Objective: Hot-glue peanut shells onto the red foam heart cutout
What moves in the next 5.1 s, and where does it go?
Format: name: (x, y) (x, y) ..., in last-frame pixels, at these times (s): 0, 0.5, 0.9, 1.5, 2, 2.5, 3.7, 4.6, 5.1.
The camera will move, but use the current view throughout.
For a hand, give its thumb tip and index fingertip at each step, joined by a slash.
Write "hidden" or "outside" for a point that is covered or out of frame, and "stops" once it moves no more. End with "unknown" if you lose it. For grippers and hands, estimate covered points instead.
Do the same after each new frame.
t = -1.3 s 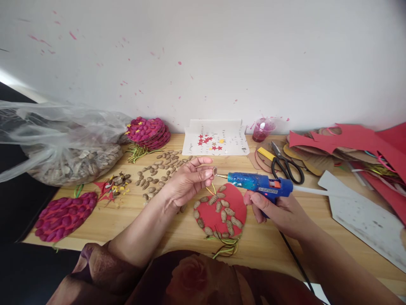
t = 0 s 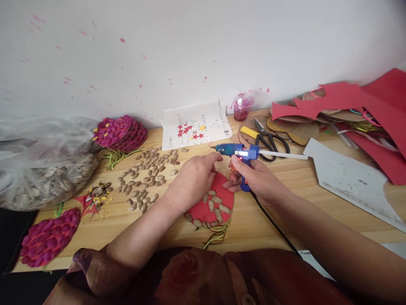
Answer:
left hand: (208, 173)/(221, 162) (209, 175)/(217, 167) (209, 174)/(215, 169) (201, 172)/(207, 169) (200, 187)/(217, 175) (207, 187)/(216, 177) (216, 189)/(215, 186) (185, 192)/(188, 174) (187, 218)/(185, 180)

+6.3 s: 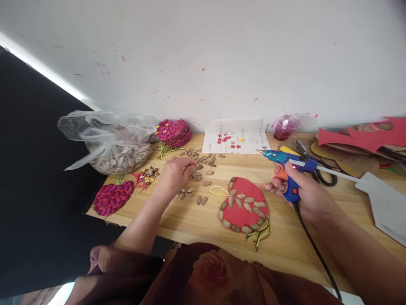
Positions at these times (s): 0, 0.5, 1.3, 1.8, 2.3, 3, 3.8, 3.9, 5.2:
blue hot glue gun: (291, 164) (290, 164) (288, 165) (288, 164) (288, 165) (294, 171) (287, 179) stops
peanut shell: hidden hidden hidden hidden hidden (232, 160) (236, 167) stops
left hand: (192, 166)/(196, 165) (194, 163)/(198, 162) (198, 166)/(203, 165) (198, 167)/(202, 167) (200, 167)/(201, 169) (235, 163)/(228, 165) (238, 169)/(233, 172) stops
right hand: (284, 164)/(279, 174) (280, 163)/(278, 173) (278, 165)/(277, 175) (279, 165)/(278, 176) (279, 167)/(276, 177) (288, 175)/(276, 186) (281, 185)/(270, 198) (281, 186)/(270, 199) (280, 184)/(273, 199)

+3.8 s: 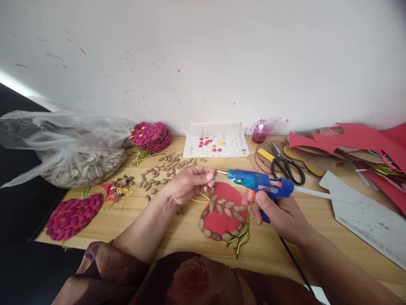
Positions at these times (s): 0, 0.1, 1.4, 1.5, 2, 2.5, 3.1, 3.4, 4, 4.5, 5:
blue hot glue gun: (261, 184) (262, 184) (262, 183) (262, 183) (260, 183) (258, 187) (258, 187) (258, 187) (259, 186) (261, 173) (261, 172)
left hand: (216, 176)/(212, 178) (215, 177)/(213, 178) (214, 177)/(212, 179) (214, 177)/(212, 178) (213, 175)/(212, 175) (213, 173)/(212, 173) (213, 174)/(212, 173) (212, 174)/(211, 174) (213, 173)/(211, 175) (217, 175)/(215, 174) (218, 183)/(219, 185)
right hand: (255, 191)/(247, 204) (255, 192)/(247, 204) (255, 189)/(251, 204) (254, 189)/(250, 203) (253, 191)/(250, 204) (252, 196)/(249, 208) (250, 196)/(249, 208) (250, 197)/(249, 207) (251, 197)/(251, 207) (255, 174)/(249, 187) (256, 170)/(248, 182)

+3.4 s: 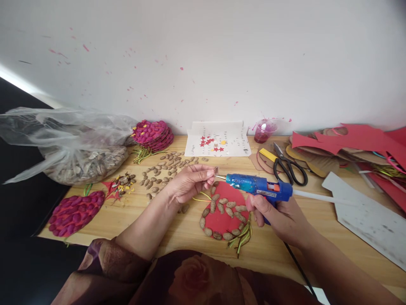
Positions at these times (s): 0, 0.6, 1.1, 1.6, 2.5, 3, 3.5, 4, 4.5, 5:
blue hot glue gun: (260, 187) (262, 186) (264, 173) (263, 172) stops
left hand: (214, 173)/(213, 173) (215, 173)/(213, 174) (219, 175)/(216, 173) (220, 182)/(221, 185) (219, 183)/(221, 184) (222, 181)/(223, 183) (222, 181)/(224, 186) (222, 181)/(223, 186) (217, 193)/(226, 189) (214, 195)/(228, 187)
right hand: (252, 197)/(251, 207) (253, 197)/(253, 207) (257, 174)/(251, 187) (258, 170)/(250, 182) (255, 171)/(248, 183) stops

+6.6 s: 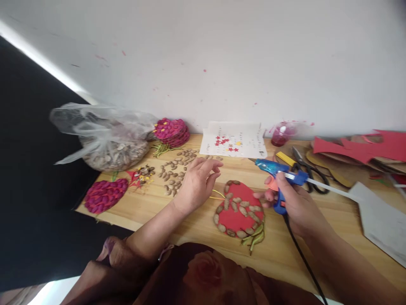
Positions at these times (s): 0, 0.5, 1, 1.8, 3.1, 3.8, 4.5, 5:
blue hot glue gun: (282, 174) (282, 172) (285, 170) (284, 171) (286, 172) (286, 173) (280, 191) (277, 191)
left hand: (215, 172)/(221, 167) (168, 159)/(167, 166) (170, 166)/(176, 162) (177, 166)/(184, 166) (185, 174)/(187, 175) (188, 172)/(188, 174) (229, 178)/(224, 180) (230, 180)/(226, 181)
right hand: (274, 171)/(268, 182) (273, 172)/(271, 182) (277, 170)/(274, 181) (276, 170)/(272, 180) (278, 169)/(272, 178) (282, 170)/(272, 183) (276, 197)/(262, 206) (273, 199)/(264, 215)

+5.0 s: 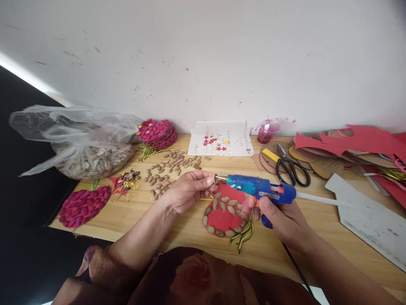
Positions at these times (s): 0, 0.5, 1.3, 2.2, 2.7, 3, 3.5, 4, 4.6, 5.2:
blue hot glue gun: (262, 189) (262, 189) (260, 187) (258, 191) (257, 191) (257, 191) (259, 190) (258, 185) (263, 173) (260, 174)
left hand: (216, 180)/(213, 182) (217, 182)/(214, 184) (216, 181)/(212, 184) (213, 176)/(210, 178) (213, 177)/(210, 180) (213, 177)/(210, 179) (213, 178)/(209, 181) (212, 176)/(208, 180) (228, 181)/(231, 186) (231, 185)/(230, 186)
right hand: (258, 197)/(250, 213) (258, 196)/(251, 213) (257, 195)/(250, 212) (254, 199)/(248, 216) (253, 199)/(248, 213) (254, 200)/(250, 213) (254, 198)/(250, 211) (253, 191)/(250, 205) (258, 171)/(253, 186) (252, 174)/(250, 191)

